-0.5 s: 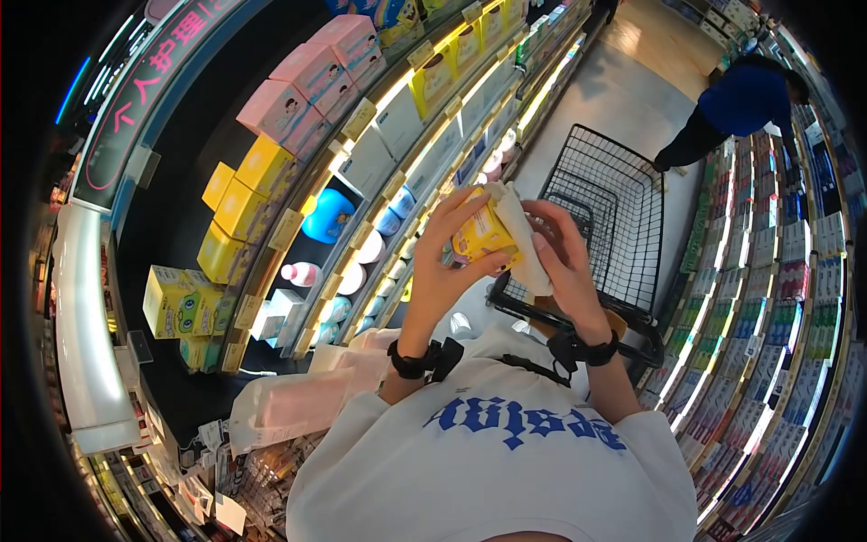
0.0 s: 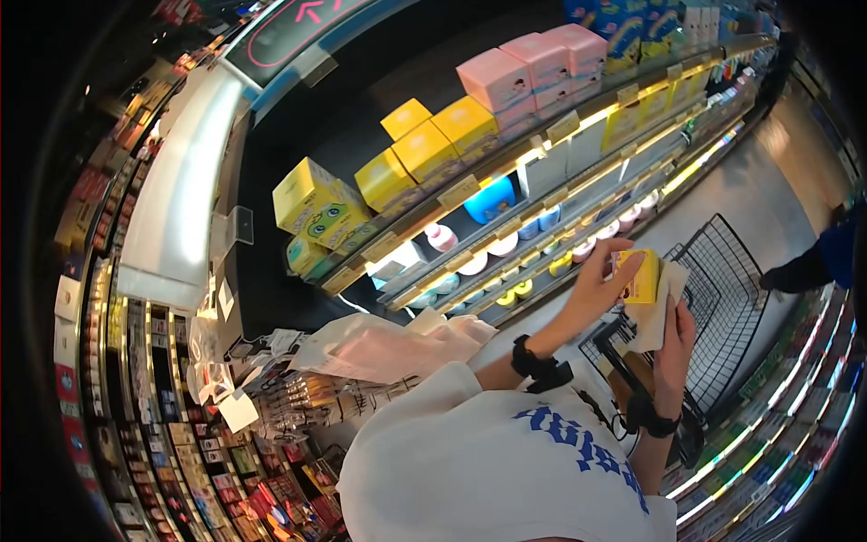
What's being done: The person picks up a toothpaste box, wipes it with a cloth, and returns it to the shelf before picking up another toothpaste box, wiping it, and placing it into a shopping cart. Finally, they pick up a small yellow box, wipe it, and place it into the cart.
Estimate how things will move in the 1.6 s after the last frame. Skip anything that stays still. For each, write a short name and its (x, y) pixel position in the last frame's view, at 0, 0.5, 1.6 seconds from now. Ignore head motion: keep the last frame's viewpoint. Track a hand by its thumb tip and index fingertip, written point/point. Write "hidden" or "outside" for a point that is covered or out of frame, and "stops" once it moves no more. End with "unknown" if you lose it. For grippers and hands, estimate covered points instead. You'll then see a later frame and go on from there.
small yellow box: (639, 276) (621, 274) (632, 267)
white cloth: (661, 304) (644, 297) (653, 289)
left hand: (640, 263)/(632, 244) (629, 280)/(611, 234) (649, 305)/(626, 232)
right hand: (665, 303)/(655, 292) (640, 304)/(652, 277) (639, 308)/(659, 279)

